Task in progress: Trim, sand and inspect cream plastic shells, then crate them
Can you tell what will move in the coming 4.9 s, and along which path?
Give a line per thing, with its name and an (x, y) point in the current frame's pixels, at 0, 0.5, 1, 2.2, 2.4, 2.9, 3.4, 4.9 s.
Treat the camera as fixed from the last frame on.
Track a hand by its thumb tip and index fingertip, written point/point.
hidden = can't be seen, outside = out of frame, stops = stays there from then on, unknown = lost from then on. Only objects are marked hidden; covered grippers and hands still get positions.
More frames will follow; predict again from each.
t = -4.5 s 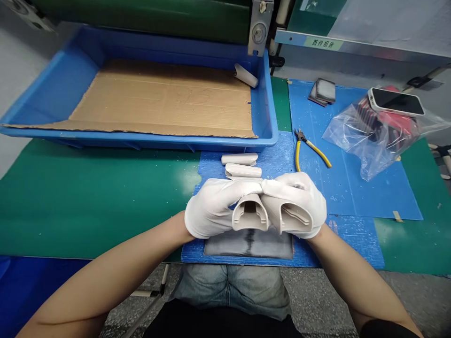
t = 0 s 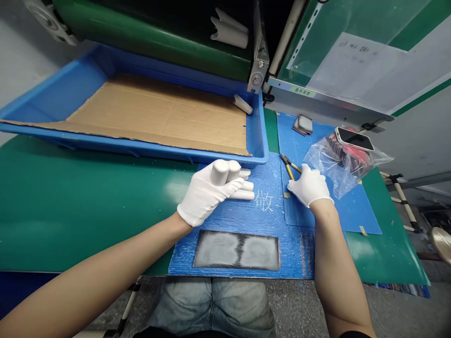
yellow-handled cutting pliers: (290, 168) (292, 155) (284, 171) (259, 186) (263, 187) (257, 190) (255, 190) (285, 161)
cream plastic shell: (219, 173) (224, 180) (227, 187) (227, 184) (226, 182) (225, 180) (227, 182) (246, 182)
cream plastic shell: (233, 170) (235, 174) (238, 177) (234, 172) (234, 171) (233, 169) (234, 171) (249, 174)
right hand: (290, 182)/(302, 170) (286, 167)/(293, 157) (284, 177)/(286, 153) (267, 191)/(262, 166) (269, 191)/(263, 167) (266, 190)/(260, 166) (265, 192)/(256, 171) (282, 173)/(282, 155)

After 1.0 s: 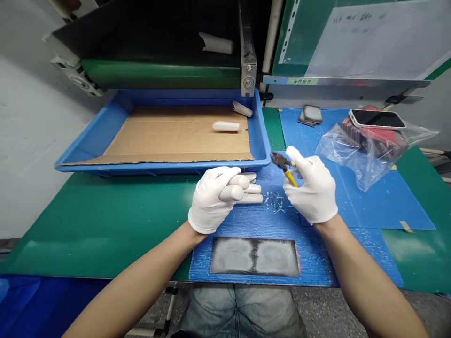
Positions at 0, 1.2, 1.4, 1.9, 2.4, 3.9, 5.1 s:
yellow-handled cutting pliers: (287, 170) (262, 189) (266, 190) (259, 193) (258, 194) (288, 159) (297, 155)
cream plastic shell: (231, 193) (230, 191) (228, 189) (227, 188) (229, 189) (251, 186) hidden
cream plastic shell: (240, 182) (235, 178) (235, 178) (233, 176) (235, 178) (252, 178) (250, 180)
cream plastic shell: (226, 127) (226, 127) (226, 127) (226, 127) (226, 127) (226, 127) (241, 130)
cream plastic shell: (216, 43) (216, 43) (216, 43) (216, 43) (216, 43) (216, 43) (232, 137)
left hand: (242, 185)/(237, 170) (241, 183)/(233, 168) (238, 180)/(232, 167) (239, 183)/(230, 165) (242, 185)/(231, 166) (257, 190)/(254, 165) (224, 136)/(221, 131)
right hand: (290, 176)/(287, 150) (274, 192)/(263, 168) (275, 192)/(264, 169) (272, 191)/(260, 168) (271, 194)/(258, 174) (289, 171)/(286, 153) (296, 166)/(291, 149)

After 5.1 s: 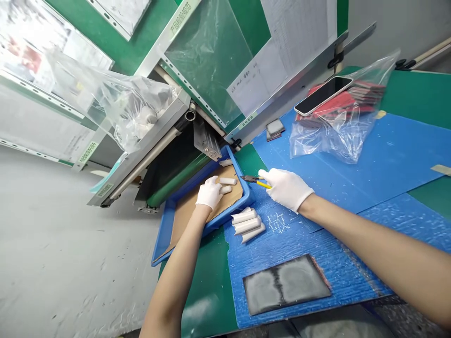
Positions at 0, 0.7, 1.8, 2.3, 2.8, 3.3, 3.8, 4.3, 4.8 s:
yellow-handled cutting pliers: (258, 181) (254, 189) (249, 221) (246, 224) (246, 226) (246, 229) (265, 182) (276, 172) (266, 183)
cream plastic shell: (228, 181) (218, 186) (216, 229) (216, 229) (208, 227) (213, 227) (213, 226) (200, 236) (196, 244)
cream plastic shell: (225, 190) (220, 195) (199, 239) (199, 240) (198, 238) (202, 239) (204, 239) (182, 257) (150, 260)
left hand: (222, 191)/(220, 188) (220, 192)/(220, 190) (228, 228)/(227, 225) (229, 227)/(228, 225) (221, 225)/(222, 222) (226, 225)/(226, 222) (229, 223)/(226, 221) (227, 235)/(220, 221) (225, 263)/(216, 232)
right hand: (271, 185)/(260, 174) (262, 186)/(253, 173) (252, 215)/(241, 204) (253, 217)/(240, 207) (251, 219)/(237, 208) (253, 221)/(235, 212) (263, 189)/(258, 174) (273, 176)/(282, 164) (224, 264)/(237, 266)

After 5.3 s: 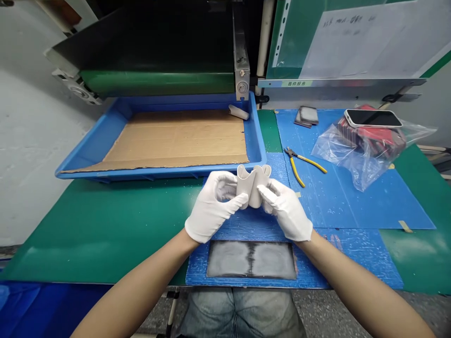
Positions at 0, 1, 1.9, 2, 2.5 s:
cream plastic shell: (244, 186) (237, 193) (240, 191) (240, 191) (236, 193)
cream plastic shell: (259, 185) (252, 193) (254, 193) (254, 193) (267, 188)
left hand: (248, 196)/(236, 181) (236, 181)/(243, 175) (238, 184)/(243, 174) (238, 184)/(243, 174) (236, 199)/(237, 185)
right hand: (255, 185)/(261, 194) (258, 190)/(260, 205) (259, 189)/(260, 203) (259, 189)/(261, 204) (266, 191)/(262, 183)

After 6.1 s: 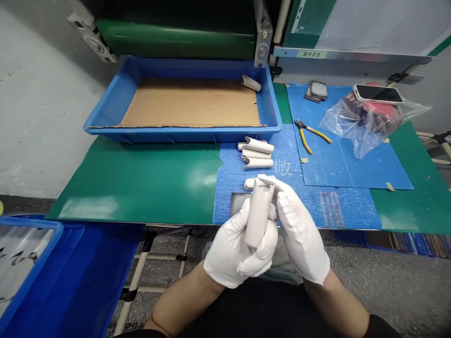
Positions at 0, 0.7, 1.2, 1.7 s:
cream plastic shell: (259, 212) (267, 201) (264, 212) (266, 215)
left hand: (254, 199)/(267, 245) (259, 216)/(254, 185) (256, 220)/(256, 194) (256, 222)/(257, 195)
right hand: (274, 193)/(260, 179) (253, 207)/(260, 184) (251, 218)/(256, 191) (249, 222)/(254, 194)

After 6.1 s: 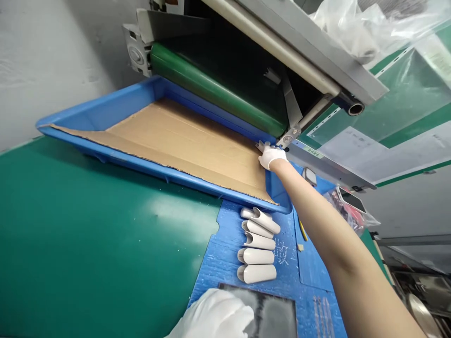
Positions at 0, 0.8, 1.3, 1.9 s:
yellow-handled cutting pliers: (302, 228) (302, 228) (297, 213) (303, 211)
cream plastic shell: (261, 147) (259, 300) (292, 234) (275, 235)
left hand: (238, 317)/(244, 316) (249, 295)/(262, 287) (291, 233)/(284, 229) (277, 233)/(284, 230)
right hand: (260, 158)/(267, 144) (260, 312)/(250, 295) (293, 222)/(304, 211) (307, 223)/(307, 216)

